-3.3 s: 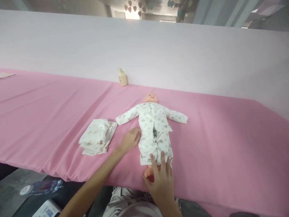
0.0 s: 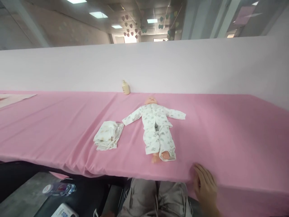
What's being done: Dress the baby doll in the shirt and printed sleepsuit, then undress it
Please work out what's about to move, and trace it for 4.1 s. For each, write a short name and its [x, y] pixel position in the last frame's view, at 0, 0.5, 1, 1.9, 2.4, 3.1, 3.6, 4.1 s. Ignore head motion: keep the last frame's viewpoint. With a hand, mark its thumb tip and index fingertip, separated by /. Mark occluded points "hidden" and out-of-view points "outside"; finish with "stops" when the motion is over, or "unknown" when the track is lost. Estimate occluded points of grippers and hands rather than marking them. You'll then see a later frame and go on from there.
right hand: [195, 175]/[193, 167] [170, 123]/[168, 123] [154, 104]/[152, 105] [153, 104]/[153, 105] [153, 105]/[151, 101] [154, 109]/[153, 109] [155, 107]/[154, 111] [156, 115]/[155, 116]

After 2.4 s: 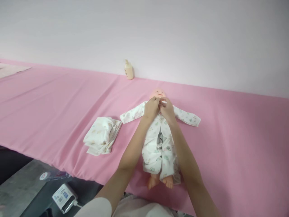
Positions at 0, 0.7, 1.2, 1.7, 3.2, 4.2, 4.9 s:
white printed baby shirt: [159, 120] [160, 120] [160, 120] [160, 116] [160, 117] [158, 111] [179, 118]
left hand: [158, 103]/[160, 103] [157, 110]/[160, 104] [159, 108]/[163, 101] [158, 121]/[164, 111] [159, 110]/[162, 105] [127, 99]/[124, 92] [162, 159]/[157, 134]
right hand: [161, 105]/[160, 99] [162, 111]/[160, 111] [163, 110]/[161, 114] [163, 122]/[162, 123] [159, 119]/[161, 113] [176, 109]/[176, 105] [162, 154]/[168, 134]

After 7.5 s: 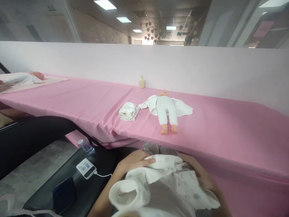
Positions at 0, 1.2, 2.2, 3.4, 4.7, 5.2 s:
white printed baby pants: [163, 184] [172, 193] [163, 151] [172, 155] [179, 166] [176, 147]
left hand: [154, 159]/[149, 165] [124, 202]/[115, 191] [165, 159]/[162, 150] [161, 150]/[158, 142] [174, 161]/[171, 159] [168, 150]/[165, 129]
right hand: [186, 172]/[176, 155] [208, 193]/[210, 193] [168, 157]/[169, 159] [179, 146]/[187, 154] [194, 146]/[187, 142] [176, 138]/[185, 136]

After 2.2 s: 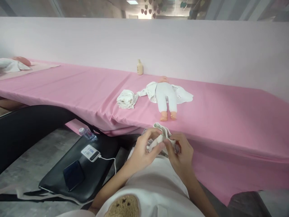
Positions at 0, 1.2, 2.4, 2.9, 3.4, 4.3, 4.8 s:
white printed baby pants: [162, 136] [171, 139] [177, 149] [174, 132] [184, 127] [160, 140] [139, 70]
left hand: [164, 143]/[161, 135] [160, 135]/[157, 127] [173, 144]/[170, 143] [167, 135]/[165, 114] [175, 163]/[178, 139] [151, 130]/[165, 135] [135, 122]/[144, 124]
right hand: [167, 141]/[168, 143] [178, 131]/[185, 138] [194, 130]/[187, 127] [176, 121]/[186, 119] [206, 100]/[216, 99] [157, 155]/[149, 152] [138, 71]/[138, 62]

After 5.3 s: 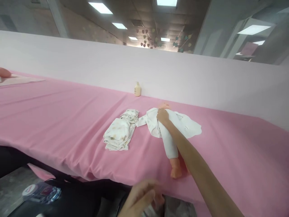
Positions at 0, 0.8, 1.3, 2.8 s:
baby doll: [169, 128] [173, 128] [177, 131] [182, 133]
white printed baby shirt: [178, 124] [183, 125] [189, 130] [168, 128]
left hand: [155, 191]/[163, 192] [154, 114]/[151, 112] [159, 120]/[158, 114] [179, 127]/[180, 125]
right hand: [159, 114]/[157, 113] [157, 115]/[156, 112] [167, 119]/[166, 111] [179, 119]/[181, 112]

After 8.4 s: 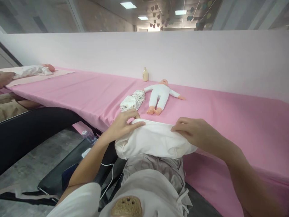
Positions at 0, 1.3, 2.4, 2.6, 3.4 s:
white printed baby shirt: [154, 139] [166, 164] [155, 148] [154, 149] [153, 143]
left hand: [144, 123]/[139, 125] [117, 166]/[126, 163] [160, 133]/[157, 133] [157, 133]/[156, 124] [140, 136]/[145, 129]

